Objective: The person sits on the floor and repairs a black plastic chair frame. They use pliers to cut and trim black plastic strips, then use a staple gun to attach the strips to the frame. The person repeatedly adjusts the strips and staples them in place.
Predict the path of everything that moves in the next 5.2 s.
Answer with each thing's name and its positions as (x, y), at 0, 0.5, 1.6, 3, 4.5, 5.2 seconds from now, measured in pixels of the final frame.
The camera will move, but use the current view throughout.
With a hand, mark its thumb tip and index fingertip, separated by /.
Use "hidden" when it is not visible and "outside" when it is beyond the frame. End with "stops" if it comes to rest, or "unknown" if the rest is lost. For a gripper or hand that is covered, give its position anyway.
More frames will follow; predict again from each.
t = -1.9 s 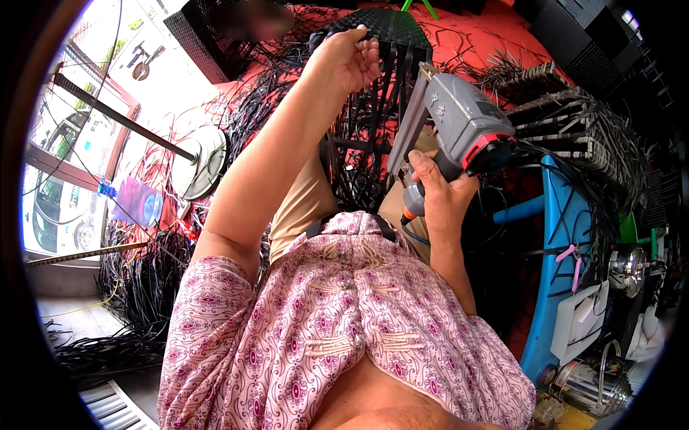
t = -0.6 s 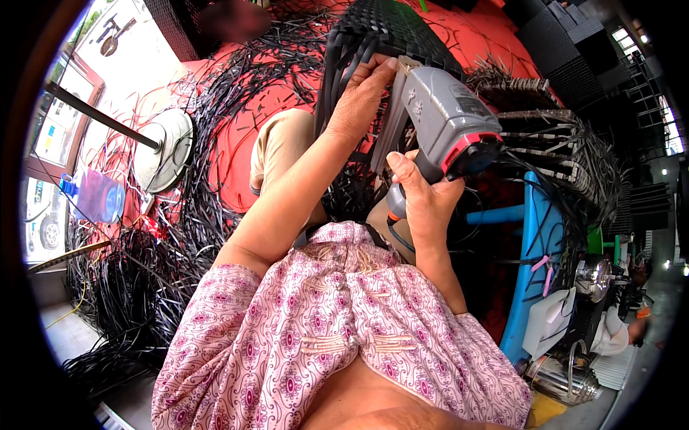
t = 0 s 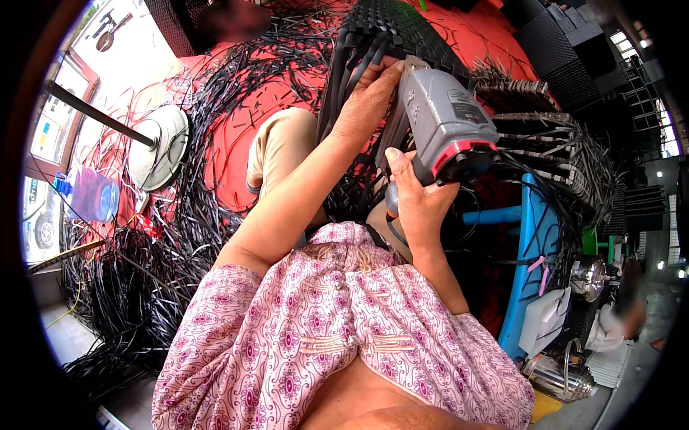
grey and red pneumatic staple gun: (439, 124) (438, 131) (478, 146) (501, 172) (437, 122) (427, 123)
black woven plastic chair frame: (382, 64) (385, 65) (389, 77) (413, 97) (376, 60) (373, 58)
left hand: (397, 65)/(408, 68) (395, 67)/(400, 63) (414, 117)/(400, 95) (394, 19)/(386, 52) (377, 69)/(386, 75) (379, 68)/(394, 76)
right hand: (393, 151)/(406, 153) (390, 159)/(409, 154) (432, 172)/(449, 152) (463, 192)/(464, 189) (390, 165)/(406, 153) (378, 153)/(397, 147)

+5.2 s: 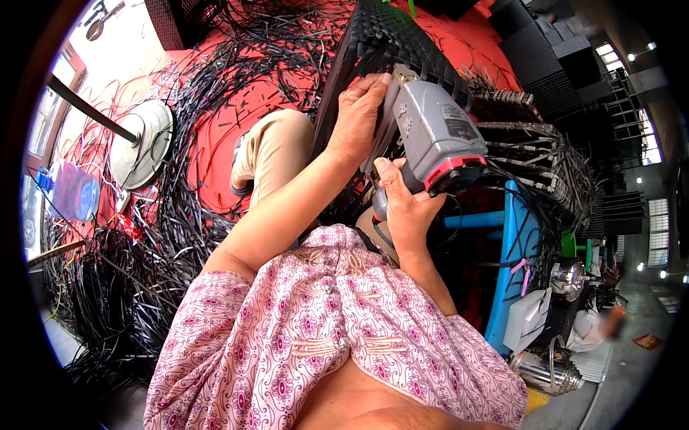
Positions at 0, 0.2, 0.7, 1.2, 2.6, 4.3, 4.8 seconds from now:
grey and red pneumatic staple gun: (431, 134) (431, 133) (431, 131) (468, 159) (479, 180) (462, 170) (459, 165)
black woven plastic chair frame: (382, 67) (382, 64) (381, 67) (390, 88) (392, 100) (390, 94) (388, 96)
left hand: (386, 77)/(399, 86) (388, 79)/(400, 85) (389, 78)/(400, 85) (397, 121)/(396, 112) (371, 52)/(377, 65) (378, 65)/(387, 76) (385, 31)/(386, 62)
right hand: (382, 160)/(401, 156) (382, 159)/(401, 154) (381, 160)/(394, 158) (420, 178)/(438, 163) (434, 206)/(449, 194) (421, 201)/(435, 186) (417, 202)/(434, 183)

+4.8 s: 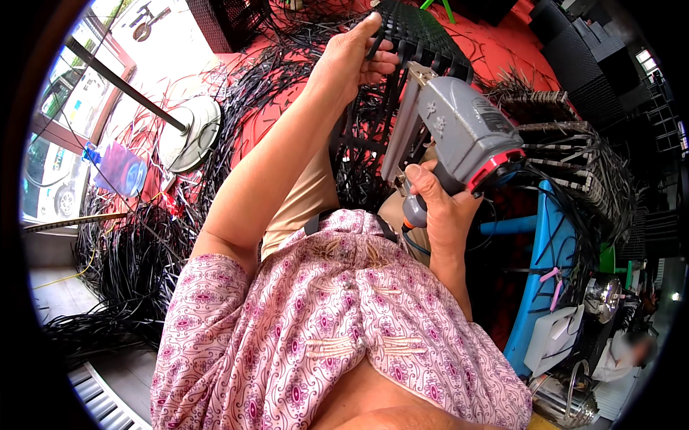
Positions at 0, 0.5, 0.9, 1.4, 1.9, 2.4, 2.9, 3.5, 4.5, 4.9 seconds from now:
grey and red pneumatic staple gun: (455, 132) (447, 122) (430, 104) (429, 102) (421, 94) (417, 93) (414, 84) (432, 120) (429, 114) (425, 104)
black woven plastic chair frame: (393, 77) (389, 74) (387, 59) (390, 52) (387, 53) (385, 54) (384, 60) (379, 72) (387, 61) (388, 53)
left hand: (377, 18)/(387, 47) (375, 46)/(381, 58) (379, 48)/(389, 61) (378, 52)/(386, 66) (377, 51)/(382, 67) (379, 52)/(384, 63) (380, 47)/(385, 59) (350, 50)/(356, 7) (352, 52)/(364, 39) (356, 56)/(365, 44)
right hand: (411, 168)/(433, 153) (405, 159)/(421, 155) (390, 136)/(406, 137) (387, 138)/(404, 133) (382, 132)/(397, 127) (377, 127)/(390, 127) (377, 123)/(390, 120) (388, 147)/(405, 138) (385, 139)/(397, 145) (377, 129)/(387, 141)

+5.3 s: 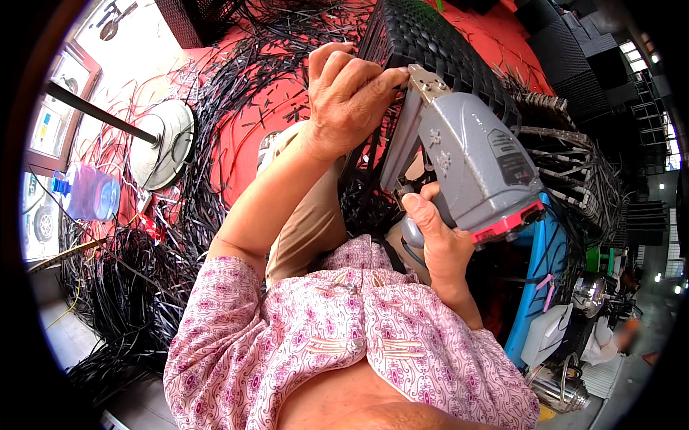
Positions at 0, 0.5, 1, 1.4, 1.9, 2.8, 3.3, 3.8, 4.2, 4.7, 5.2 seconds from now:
grey and red pneumatic staple gun: (470, 162) (457, 155) (443, 149) (542, 230) (561, 250) (573, 253) stops
black woven plastic chair frame: (420, 81) (419, 77) (413, 81) (433, 123) (437, 129) (447, 105) (426, 115) (433, 110) (425, 99) (446, 119) (439, 96)
left hand: (390, 85)/(403, 74) (392, 84)/(401, 72) (390, 77)/(400, 67) (391, 79)/(404, 70) (391, 69)/(401, 44) (388, 95)/(389, 62) (373, 136)/(367, 137) (419, 193)/(412, 165) (425, 210)/(433, 198) (424, 286)/(423, 260) (520, 256)/(542, 239)
right hand: (411, 193)/(422, 200) (404, 186)/(415, 191) (395, 175)/(404, 169) (506, 232)/(511, 214) (548, 248)/(562, 247) (541, 278)/(544, 276) (546, 221)/(556, 211) (454, 187)/(488, 163) (440, 190)/(471, 164) (463, 280)/(457, 264) (536, 332)/(547, 310)

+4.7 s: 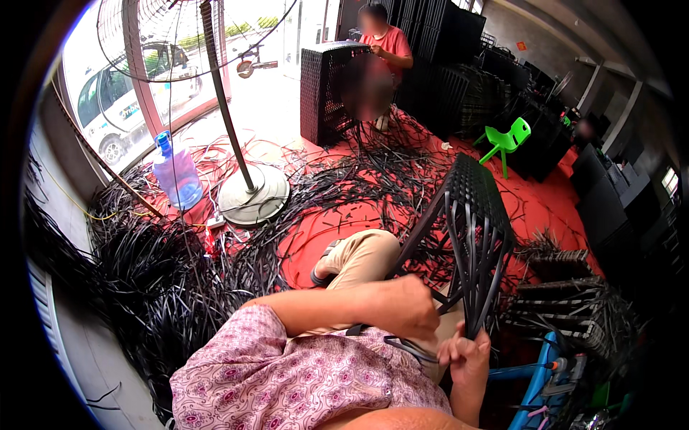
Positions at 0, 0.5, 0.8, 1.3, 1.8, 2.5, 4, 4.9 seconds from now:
black woven plastic chair frame: (463, 231) (461, 216) (469, 226) (461, 243) (465, 243) (472, 253) (469, 234) (467, 241)
pink-handled cutting pliers: (540, 415) (540, 415) (540, 415) (540, 415) (540, 415) (540, 415) (490, 316) (520, 278)
left hand: (425, 342)/(430, 323) (502, 329)/(520, 317) (569, 212)/(567, 202) (478, 190)/(477, 183) (486, 137)/(481, 143) (500, 220)/(506, 210) (483, 309)/(489, 289) (496, 248)/(486, 238)
right hand: (455, 344)/(454, 334) (513, 402)/(525, 382) (614, 251)/(616, 238) (497, 191)/(502, 172) (479, 187)/(475, 179) (548, 354)/(557, 351) (497, 345)/(491, 312) (514, 291)/(543, 274)

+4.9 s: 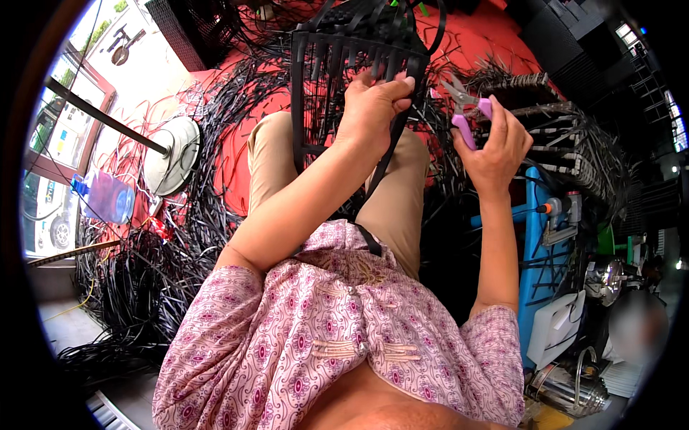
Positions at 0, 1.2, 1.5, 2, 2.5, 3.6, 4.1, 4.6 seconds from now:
black woven plastic chair frame: (355, 81) (348, 84) (344, 85) (336, 80) (336, 84) (338, 82) (343, 85) (346, 84)
pink-handled cutting pliers: (466, 109) (454, 85) (444, 75) (433, 66) (428, 64) (419, 61) (420, 78) (429, 74)
left hand: (408, 77)/(392, 69) (399, 71)/(403, 83) (393, 66)/(408, 76) (395, 63)/(408, 71) (393, 66)/(406, 75) (394, 68)/(406, 78) (394, 92)/(402, 107) (380, 70)/(379, 71)
right hand: (460, 127)/(494, 97) (455, 96)/(468, 61) (450, 84)/(460, 51) (458, 65)/(453, 46) (450, 65)/(450, 47) (438, 67)/(444, 46) (435, 94)/(445, 56) (438, 90)/(453, 54)

